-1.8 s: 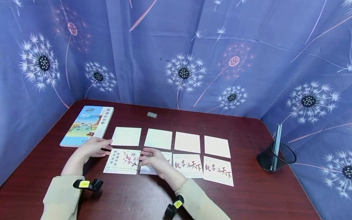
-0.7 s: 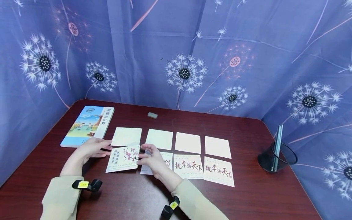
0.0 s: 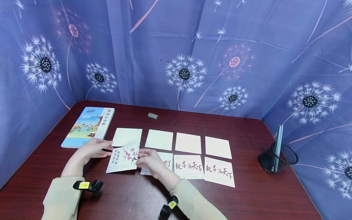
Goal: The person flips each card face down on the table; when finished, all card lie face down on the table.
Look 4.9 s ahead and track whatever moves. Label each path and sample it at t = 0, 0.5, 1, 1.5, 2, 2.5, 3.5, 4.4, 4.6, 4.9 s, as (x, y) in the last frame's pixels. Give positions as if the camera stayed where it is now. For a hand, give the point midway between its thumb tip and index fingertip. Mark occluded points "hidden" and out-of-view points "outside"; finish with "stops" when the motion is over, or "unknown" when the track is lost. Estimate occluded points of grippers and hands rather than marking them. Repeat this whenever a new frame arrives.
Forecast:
white card with plum blossom print: (123, 159) (125, 155) (127, 152) (124, 152) (122, 152) (117, 154) (120, 157) (120, 158) (123, 161) (123, 161)
left hand: (112, 144) (116, 140) (127, 143) (131, 143) (127, 139) (115, 142) (112, 151) (114, 147) (121, 144) (133, 146)
right hand: (138, 157) (140, 153) (139, 150) (132, 148) (128, 151) (131, 153) (136, 156) (138, 155) (143, 154) (156, 153)

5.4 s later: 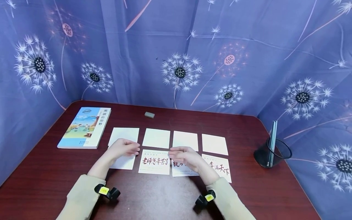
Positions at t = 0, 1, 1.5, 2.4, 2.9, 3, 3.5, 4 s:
left hand: (140, 146) (143, 150) (143, 150) (143, 150) (148, 150) (151, 149) (160, 148) (160, 147)
right hand: (173, 153) (176, 155) (176, 153) (166, 155) (167, 153) (168, 152) (167, 147) (165, 144)

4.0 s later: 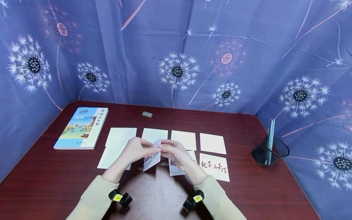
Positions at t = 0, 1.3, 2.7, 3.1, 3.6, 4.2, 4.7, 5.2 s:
left hand: (158, 147) (147, 144) (140, 156) (140, 156) (150, 149) (169, 152) stops
right hand: (162, 144) (159, 147) (183, 146) (191, 147) (196, 146) (204, 150) (202, 153) (201, 154)

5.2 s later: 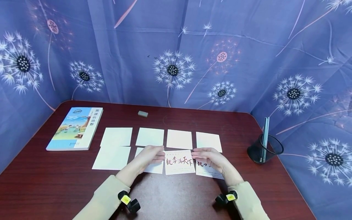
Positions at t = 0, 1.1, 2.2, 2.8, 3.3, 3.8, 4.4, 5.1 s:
white card reading 桃李满天下: (179, 162) (179, 160) (182, 158) (181, 156) (182, 154) (183, 153) (182, 155) (180, 157)
left hand: (165, 149) (164, 149) (174, 150) (184, 148) (185, 145) (185, 142) (181, 145) (172, 152)
right hand: (197, 152) (192, 153) (192, 151) (191, 148) (191, 144) (188, 141) (186, 144) (194, 144)

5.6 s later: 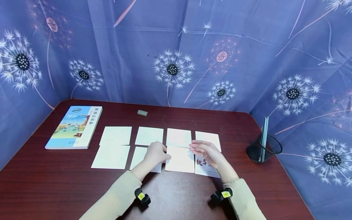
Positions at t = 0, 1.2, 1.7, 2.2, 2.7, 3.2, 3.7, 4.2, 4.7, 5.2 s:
white card reading 桃李满天下: (208, 164) (208, 164) (208, 164) (209, 164) (211, 164) (212, 162) (213, 161) (215, 160) (214, 158) (212, 157)
left hand: (169, 155) (179, 148) (194, 152) (200, 156) (200, 156) (200, 157) (201, 158) (209, 153) (215, 155) (214, 152)
right hand: (196, 144) (203, 143) (222, 148) (230, 155) (228, 154) (227, 152) (223, 155) (224, 153) (223, 151) (222, 144)

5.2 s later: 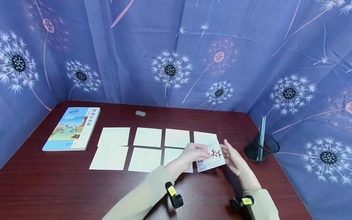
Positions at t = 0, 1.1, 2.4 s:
left hand: (212, 152) (207, 150) (201, 159)
right hand: (220, 144) (215, 143) (211, 153)

